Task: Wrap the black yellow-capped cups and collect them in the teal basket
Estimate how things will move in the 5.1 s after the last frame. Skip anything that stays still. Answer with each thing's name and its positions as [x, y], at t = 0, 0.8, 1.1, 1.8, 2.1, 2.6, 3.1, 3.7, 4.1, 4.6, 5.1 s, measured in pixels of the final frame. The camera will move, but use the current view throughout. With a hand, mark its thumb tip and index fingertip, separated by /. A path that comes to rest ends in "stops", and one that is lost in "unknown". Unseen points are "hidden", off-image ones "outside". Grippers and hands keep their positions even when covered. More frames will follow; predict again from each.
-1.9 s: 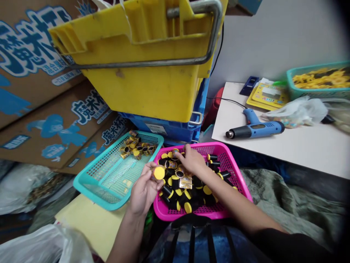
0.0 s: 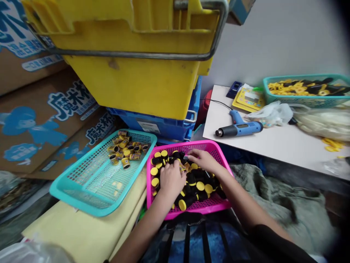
wrapped yellow-capped cup: hidden [188, 166] [184, 169] [181, 177] [180, 176] hidden hidden hidden hidden hidden hidden
yellow printed wrapper sleeve: hidden hidden hidden hidden hidden [187, 168] [189, 164] [178, 158] [176, 163] [178, 169] [182, 170]
black yellow-capped cup: hidden hidden hidden hidden hidden hidden hidden hidden [199, 166] [189, 166] [186, 170]
left hand: [183, 171]/[181, 165] [187, 172]/[185, 163] [186, 170]/[182, 164] [190, 184]/[184, 172] [175, 175]/[174, 169] [164, 169]/[164, 161] [187, 167]/[180, 158] [176, 157]/[174, 156] [175, 162]/[173, 161] [177, 166]/[177, 162] [183, 171]/[184, 165]
right hand: [188, 157]/[186, 156] [188, 171]/[183, 160] [191, 169]/[185, 164] [190, 175]/[181, 172] [196, 160]/[180, 164] [189, 164]/[193, 166] [199, 170]/[192, 168] [191, 162]/[196, 172] [195, 172]/[198, 167] [192, 171]/[189, 163] [189, 177]/[186, 167]

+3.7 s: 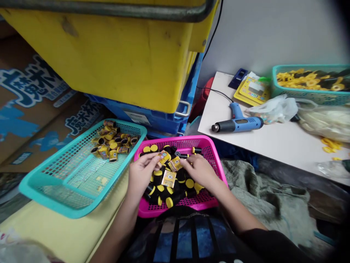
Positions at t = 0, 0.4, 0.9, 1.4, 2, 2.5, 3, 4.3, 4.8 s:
yellow printed wrapper sleeve: [164, 157] [162, 162] [163, 169] [168, 171] [165, 176] [160, 176] hidden hidden hidden
black yellow-capped cup: hidden [189, 164] [177, 166] [172, 170] [168, 176] [164, 176] hidden hidden hidden
yellow printed wrapper sleeve: hidden hidden hidden hidden hidden hidden [178, 161] [172, 159] [160, 162]
left hand: [161, 156]/[161, 153] [160, 162]/[160, 159] [162, 166]/[164, 161] [168, 172]/[170, 164] [176, 185]/[173, 171] [167, 178]/[168, 166] [125, 156]/[109, 139] [172, 163]/[167, 149] [161, 161]/[162, 157]
right hand: [179, 161]/[185, 170] [183, 171]/[187, 165] [179, 172]/[177, 161] [174, 179]/[173, 165] [176, 174]/[167, 167] [186, 164]/[172, 162] [179, 160]/[182, 159] [173, 163]/[174, 152] [185, 173]/[183, 164]

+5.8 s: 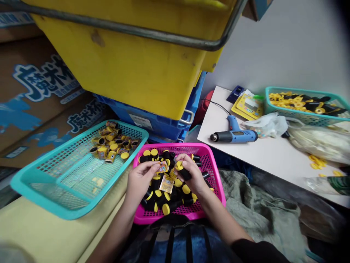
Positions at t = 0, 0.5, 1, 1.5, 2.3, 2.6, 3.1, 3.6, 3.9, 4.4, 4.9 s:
yellow printed wrapper sleeve: [162, 167] [155, 165] [143, 167] [138, 169] [145, 168] [153, 171] [167, 174] [168, 176] [144, 163] hidden hidden
black yellow-capped cup: [184, 172] [181, 168] [170, 168] [164, 158] [162, 167] [157, 170] [171, 173] [171, 176] [149, 161] hidden hidden
yellow printed wrapper sleeve: hidden hidden hidden hidden hidden hidden hidden hidden [179, 170] [174, 173] [173, 174]
left hand: [159, 164]/[160, 163] [152, 162]/[154, 162] [141, 163]/[145, 162] [133, 164]/[139, 164] [147, 169]/[148, 161] [158, 173]/[159, 164] [177, 177]/[175, 167] [178, 180]/[175, 169] [157, 162]/[152, 152] [156, 170]/[156, 168] [172, 176]/[167, 160]
right hand: [182, 161]/[178, 161] [178, 159]/[179, 161] [170, 156]/[167, 162] [163, 154]/[164, 148] [162, 169]/[166, 164] [164, 172]/[164, 162] [178, 167]/[166, 164] [178, 173]/[167, 164] [174, 163]/[169, 164] [182, 180]/[176, 178] [179, 169]/[174, 171]

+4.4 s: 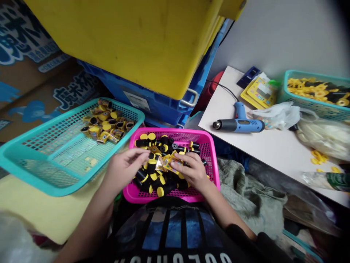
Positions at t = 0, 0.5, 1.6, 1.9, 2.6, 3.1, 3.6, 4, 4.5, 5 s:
yellow printed wrapper sleeve: [170, 159] [168, 160] [162, 159] [163, 161] [162, 166] [160, 165] hidden hidden hidden hidden
black yellow-capped cup: hidden hidden [177, 154] [174, 160] [166, 166] [164, 165] hidden hidden hidden hidden
yellow printed wrapper sleeve: hidden hidden hidden hidden hidden hidden [176, 158] [179, 157] [172, 158] [166, 152]
left hand: [150, 155]/[151, 153] [167, 162]/[163, 146] [161, 157]/[162, 153] [163, 160]/[165, 155] [171, 171]/[170, 160] [174, 169]/[170, 160] [131, 144]/[128, 131] [161, 157]/[161, 148] [172, 161]/[166, 145] [162, 153]/[161, 151]
right hand: [177, 167]/[172, 164] [175, 156]/[171, 157] [183, 156]/[180, 148] [176, 161]/[175, 155] [174, 162]/[160, 154] [172, 159]/[159, 153] [177, 159]/[177, 154] [185, 161]/[181, 161] [172, 157]/[177, 163] [184, 172]/[181, 162]

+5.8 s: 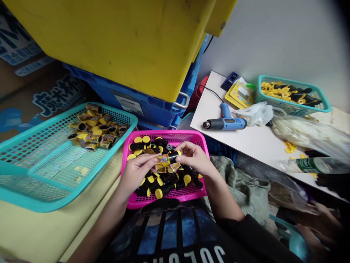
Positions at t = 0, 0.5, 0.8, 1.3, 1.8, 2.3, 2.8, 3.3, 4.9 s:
yellow printed wrapper sleeve: [163, 160] [157, 164] [156, 165] hidden hidden hidden hidden hidden hidden
black yellow-capped cup: [173, 157] [161, 163] [160, 164] hidden hidden hidden hidden hidden hidden
yellow printed wrapper sleeve: hidden hidden hidden [175, 159] [175, 158] [164, 154] [160, 153] [161, 160] hidden
black yellow-capped cup: hidden hidden hidden hidden hidden hidden [188, 175] [174, 159] hidden
left hand: [159, 159]/[161, 156] [168, 166]/[166, 157] [167, 167]/[164, 158] [113, 137]/[99, 123] [152, 154]/[153, 151] [168, 159]/[160, 146] [157, 154]/[157, 152] [157, 160]/[161, 155] unknown
right hand: [174, 160]/[176, 152] [171, 157]/[157, 155] [169, 161]/[159, 158] [176, 147]/[179, 148] [179, 160]/[177, 158] [167, 156]/[168, 160] [188, 180]/[184, 171] [181, 159]/[178, 152] [178, 157]/[179, 153]

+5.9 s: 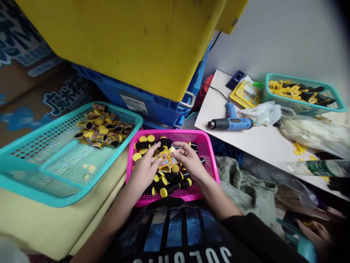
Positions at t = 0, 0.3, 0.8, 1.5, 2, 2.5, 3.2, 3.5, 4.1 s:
yellow printed wrapper sleeve: [166, 158] [158, 158] [161, 155] [161, 157] [165, 161] [160, 165] [165, 165] [164, 173] [164, 165]
black yellow-capped cup: hidden hidden hidden [185, 146] [174, 157] [165, 164] [169, 163] [170, 170] [168, 163]
left hand: [162, 159]/[159, 144] [157, 158]/[153, 142] [160, 155]/[159, 154] [158, 156]/[162, 153] [163, 158]/[167, 153] [171, 168]/[170, 157] [162, 165]/[168, 155] [163, 172]/[163, 169] [170, 167]/[167, 157]
right hand: [173, 153]/[173, 145] [169, 151]/[166, 146] [189, 139]/[187, 144] [188, 147]/[187, 140] [177, 162]/[174, 152] [173, 160]/[162, 156] [173, 167]/[171, 154] [176, 178]/[175, 162] [176, 162]/[167, 153]

